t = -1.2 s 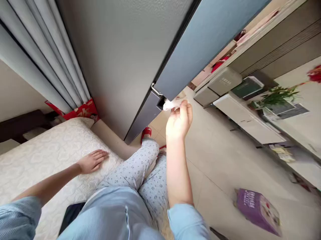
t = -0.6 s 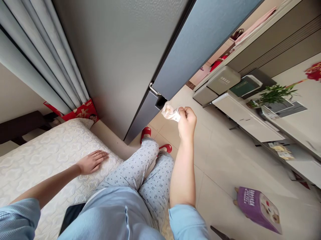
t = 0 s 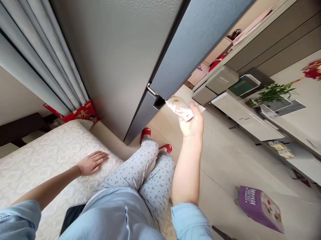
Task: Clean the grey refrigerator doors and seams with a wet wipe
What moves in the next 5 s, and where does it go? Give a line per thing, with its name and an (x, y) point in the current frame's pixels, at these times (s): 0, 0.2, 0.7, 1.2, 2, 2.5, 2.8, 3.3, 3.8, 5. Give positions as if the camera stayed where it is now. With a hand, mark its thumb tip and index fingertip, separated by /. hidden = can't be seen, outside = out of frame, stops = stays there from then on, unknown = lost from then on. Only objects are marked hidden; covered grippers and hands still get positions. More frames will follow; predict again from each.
white wet wipe: (183, 109) (186, 105) (175, 103) (169, 104) (175, 99) (172, 100) (162, 102) (163, 103) (169, 102) (135, 140)
right hand: (189, 101)/(188, 103) (182, 107)/(192, 107) (170, 105)/(173, 95) (166, 98)/(166, 100) (168, 98)/(170, 101) (166, 97)/(171, 105) (164, 97)/(168, 106) (171, 97)/(165, 103) (178, 98)/(170, 100) (138, 137)/(140, 141)

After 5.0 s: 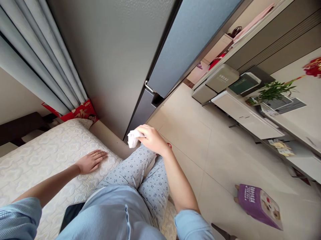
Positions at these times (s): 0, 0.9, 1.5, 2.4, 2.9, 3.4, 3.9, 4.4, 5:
white wet wipe: (134, 138) (185, 89) (145, 150) (149, 140) (172, 117) (201, 94) (191, 75) (192, 70) hidden
right hand: (137, 135)/(138, 139) (184, 87)/(184, 90) (146, 146)/(149, 144) (145, 138)/(138, 137) (169, 119)/(170, 116) (197, 92)/(199, 92) (191, 73)/(190, 74) (189, 73)/(192, 69) (185, 69)/(186, 70)

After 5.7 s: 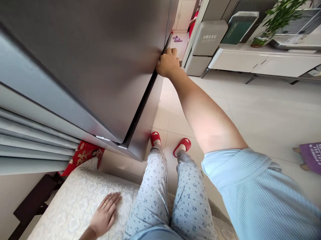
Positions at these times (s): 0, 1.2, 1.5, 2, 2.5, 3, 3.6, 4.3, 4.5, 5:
white wet wipe: hidden hidden hidden hidden (148, 103) (151, 108) (135, 132) (159, 128) (177, 139) (173, 119)
left hand: (114, 210)/(122, 197) (115, 207)/(122, 195) (116, 205)/(123, 194) (116, 204)/(123, 194) (116, 204)/(124, 193) (119, 203)/(125, 193) stops
right hand: (156, 61)/(159, 62) (148, 66)/(153, 76) (145, 83)/(147, 90) (140, 101)/(139, 105) (146, 104)/(144, 107) (146, 109)/(145, 112) (135, 133)/(142, 137) (165, 127)/(164, 123) (178, 131)/(172, 129) (178, 112)/(179, 112)

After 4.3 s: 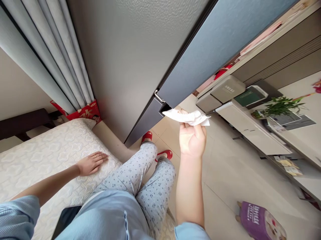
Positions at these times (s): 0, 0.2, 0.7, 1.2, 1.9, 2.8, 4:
white wet wipe: (187, 117) (190, 131) (191, 120) (200, 108) (178, 110) (178, 112) (174, 114)
right hand: (193, 118)/(192, 116) (196, 125)/(189, 125) (201, 116)/(197, 118) (201, 109)/(200, 107) (172, 107)/(173, 115) (170, 105)/(172, 114) (186, 105)/(175, 116)

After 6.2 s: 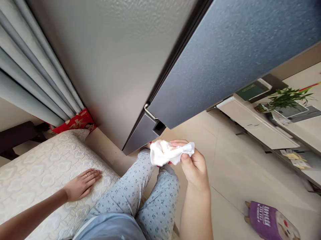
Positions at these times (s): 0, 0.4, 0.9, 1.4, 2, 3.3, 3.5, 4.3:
white wet wipe: (170, 152) (183, 145) (153, 160) (169, 159) (177, 195) (301, 188) outside (218, 87)
left hand: (92, 185)/(103, 177) (91, 185)/(102, 176) (90, 183)/(101, 175) (90, 180)/(101, 172) (90, 178)/(101, 171) (188, 147)/(182, 142) (188, 122)/(181, 115) (220, 152)/(214, 158)
right hand: (182, 153)/(173, 146) (189, 150)/(190, 148) (158, 159)/(154, 164) (177, 154)/(174, 149) (178, 185)/(173, 172) unknown

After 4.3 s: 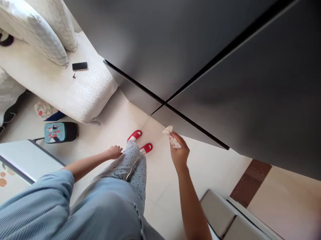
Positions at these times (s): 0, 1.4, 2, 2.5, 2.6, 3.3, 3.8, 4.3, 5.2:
white wet wipe: (172, 137) (172, 110) (177, 113) (175, 110) (174, 109) (171, 102) (176, 105) (172, 105) (175, 107)
left hand: (125, 154)/(122, 150) (127, 169)/(124, 162) (124, 163)/(121, 158) (125, 160)/(122, 154) (125, 160)/(123, 154) (132, 166)/(128, 160) stops
right hand: (171, 139)/(170, 134) (172, 110)/(174, 108) (176, 111)/(178, 111) (177, 106)/(179, 110) (176, 107)/(178, 110) (170, 105)/(174, 105) (182, 112)/(180, 113) (171, 109)/(172, 105) (176, 110)/(176, 109)

